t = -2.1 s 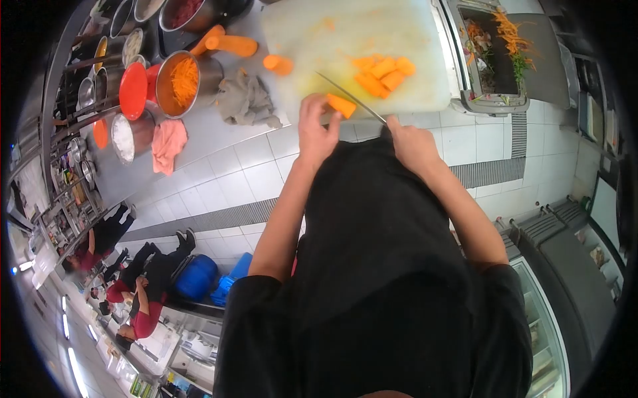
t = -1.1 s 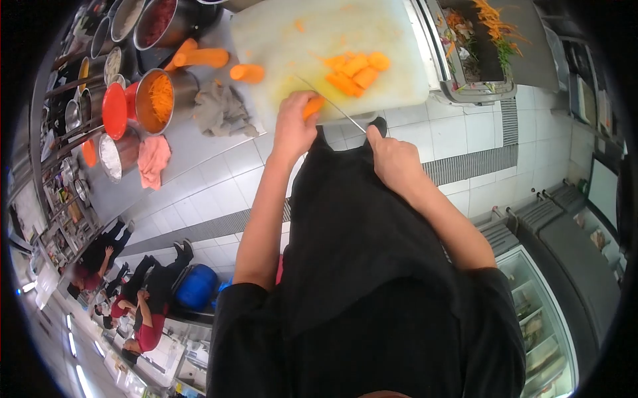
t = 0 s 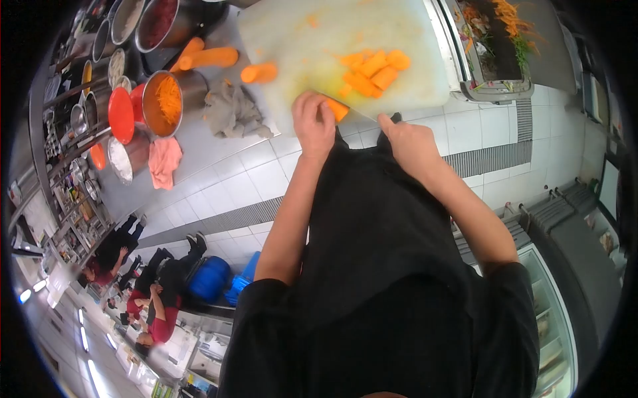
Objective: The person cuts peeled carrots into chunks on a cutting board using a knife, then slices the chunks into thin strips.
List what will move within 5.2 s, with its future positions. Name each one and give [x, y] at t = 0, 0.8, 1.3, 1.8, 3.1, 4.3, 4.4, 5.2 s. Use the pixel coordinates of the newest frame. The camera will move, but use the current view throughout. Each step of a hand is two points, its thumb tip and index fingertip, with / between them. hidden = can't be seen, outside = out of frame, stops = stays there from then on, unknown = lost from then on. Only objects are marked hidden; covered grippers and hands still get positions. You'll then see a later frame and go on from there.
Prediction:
kitchen knife: [354, 111] [362, 118] [353, 113] [363, 115] [360, 91] [354, 120] [352, 114] [350, 104]
left hand: [326, 105]/[325, 99] [322, 103]/[321, 98] [321, 105]/[321, 99] [321, 105]/[321, 100] [333, 118]/[336, 107] [334, 113]/[330, 104] [336, 112]/[331, 103] [331, 104]/[330, 98]
right hand: [397, 137]/[391, 127] [413, 150]/[410, 142] [403, 142]/[398, 130] [408, 145]/[405, 138] [406, 135]/[397, 119] [395, 161]/[394, 150] [390, 154]/[388, 143] [391, 144]/[385, 129]

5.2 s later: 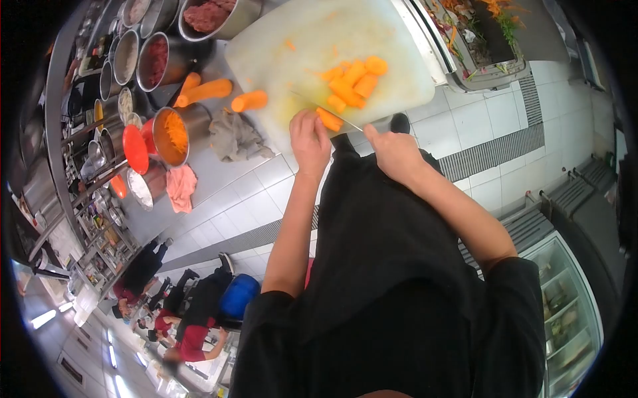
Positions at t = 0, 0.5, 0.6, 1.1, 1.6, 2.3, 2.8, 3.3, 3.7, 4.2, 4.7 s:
kitchen knife: [337, 116] [351, 128] [352, 128] [333, 114] [335, 117] [344, 123] [333, 114] [334, 102] [337, 115] [339, 119] [324, 97]
tapered carrot block: [328, 119] [329, 120] [330, 120] [328, 121] [330, 123] [329, 122] [329, 120] [311, 122] [310, 121] [312, 119] [307, 123]
left hand: [318, 119]/[316, 114] [320, 120]/[320, 110] [320, 120]/[320, 109] [321, 120]/[319, 112] [321, 119]/[320, 111] [320, 119]/[320, 105] [321, 121]/[321, 113] [319, 129]/[299, 120] [315, 125]/[309, 113] [316, 124]/[313, 110] [297, 130]/[289, 122]
right hand: [383, 149]/[375, 136] [398, 160]/[396, 154] [401, 161]/[398, 154] [379, 144]/[375, 137] [380, 145]/[376, 136] [393, 153]/[392, 146] [377, 144]/[373, 134] [384, 135]/[373, 122] [384, 147]/[377, 137] [388, 158]/[381, 144] [378, 129]/[367, 116]

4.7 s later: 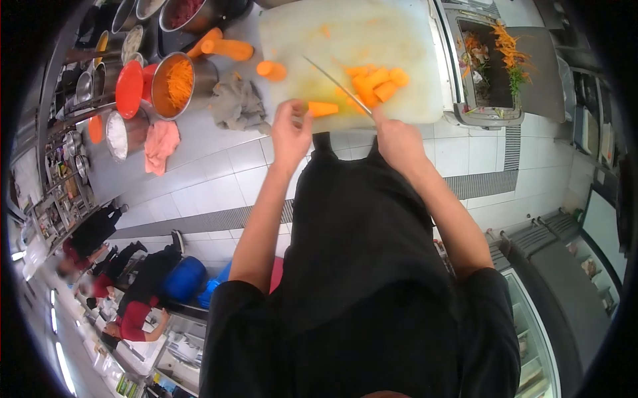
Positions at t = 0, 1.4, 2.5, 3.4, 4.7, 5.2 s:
kitchen knife: [345, 90] [346, 120] [341, 112] [350, 112] [350, 117] [355, 110]
left hand: [311, 113]/[305, 102] [318, 104]/[320, 98] [321, 104]/[322, 101] [325, 107]/[325, 100] [332, 115]/[333, 104] [315, 116]/[311, 112]
right hand: [386, 133]/[380, 118] [385, 158]/[384, 153] [373, 145]/[370, 135] [389, 144]/[379, 128] [384, 163]/[383, 152] [390, 149]/[387, 138]

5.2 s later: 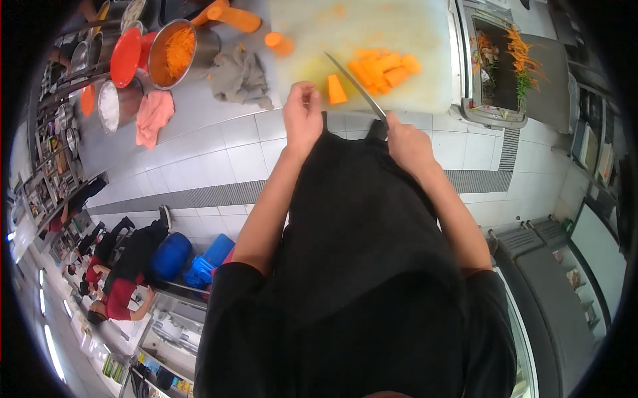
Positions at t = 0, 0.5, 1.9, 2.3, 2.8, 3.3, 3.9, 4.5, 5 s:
kitchen knife: [362, 92] [356, 99] [351, 96] [359, 84] [357, 90] [356, 104] [358, 108] [352, 98] [387, 85]
tapered carrot block: [336, 90] [337, 92] [332, 95] [335, 92] [331, 91] [331, 91] [325, 93] [327, 92] [323, 85]
left hand: [320, 93]/[316, 89] [328, 89]/[328, 84] [326, 90]/[326, 83] [325, 89]/[325, 80] [329, 100]/[319, 86] [332, 96]/[332, 85] [332, 96]/[333, 86] [334, 96]/[333, 84] [325, 93]/[312, 71]
right hand: [395, 135]/[393, 124] [395, 130]/[388, 118] [393, 130]/[392, 121] [394, 119]/[385, 100] [396, 135]/[392, 122] [392, 150]/[389, 137] [391, 153]/[393, 146] [384, 142]/[383, 130] [413, 140]/[415, 128]

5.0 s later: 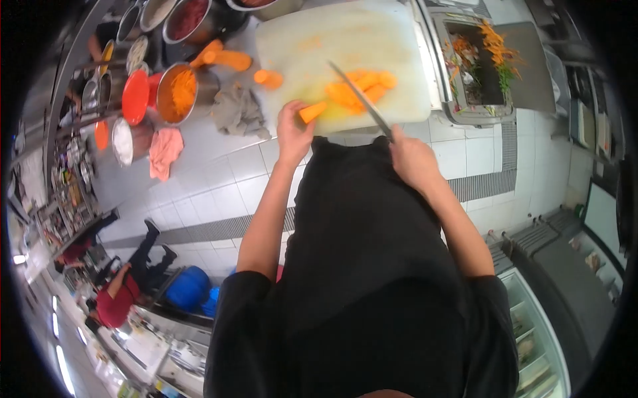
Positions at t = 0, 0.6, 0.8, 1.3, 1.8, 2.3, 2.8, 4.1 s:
kitchen knife: [366, 102] [417, 106] [414, 103] [412, 97] [412, 98] [411, 94] [413, 99] [398, 109]
tapered carrot block: [312, 111] [312, 112] [316, 110] [315, 82] hidden hidden hidden hidden
left hand: [314, 119]/[299, 100] [311, 120]/[303, 101] [315, 116]/[317, 101] [329, 85]/[321, 68] unknown
right hand: [397, 149]/[397, 137] [427, 147]/[433, 139] [425, 145]/[428, 136] [422, 140]/[425, 132] [422, 144]/[425, 133] [421, 144]/[425, 128] [422, 145]/[424, 132] [416, 148]/[417, 143]

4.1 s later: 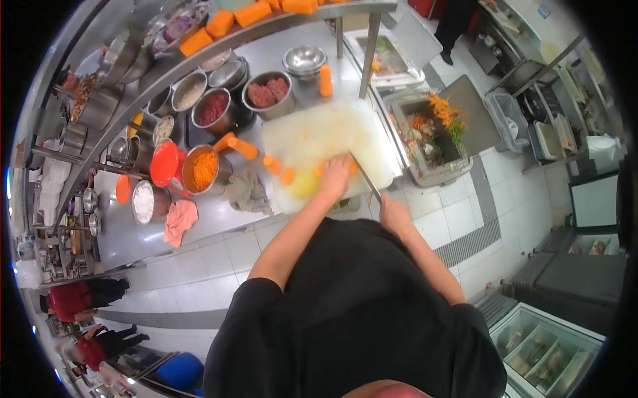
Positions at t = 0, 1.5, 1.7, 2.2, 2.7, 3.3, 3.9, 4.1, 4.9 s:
left hand: [347, 172]/[348, 161] [347, 175]/[352, 170] stops

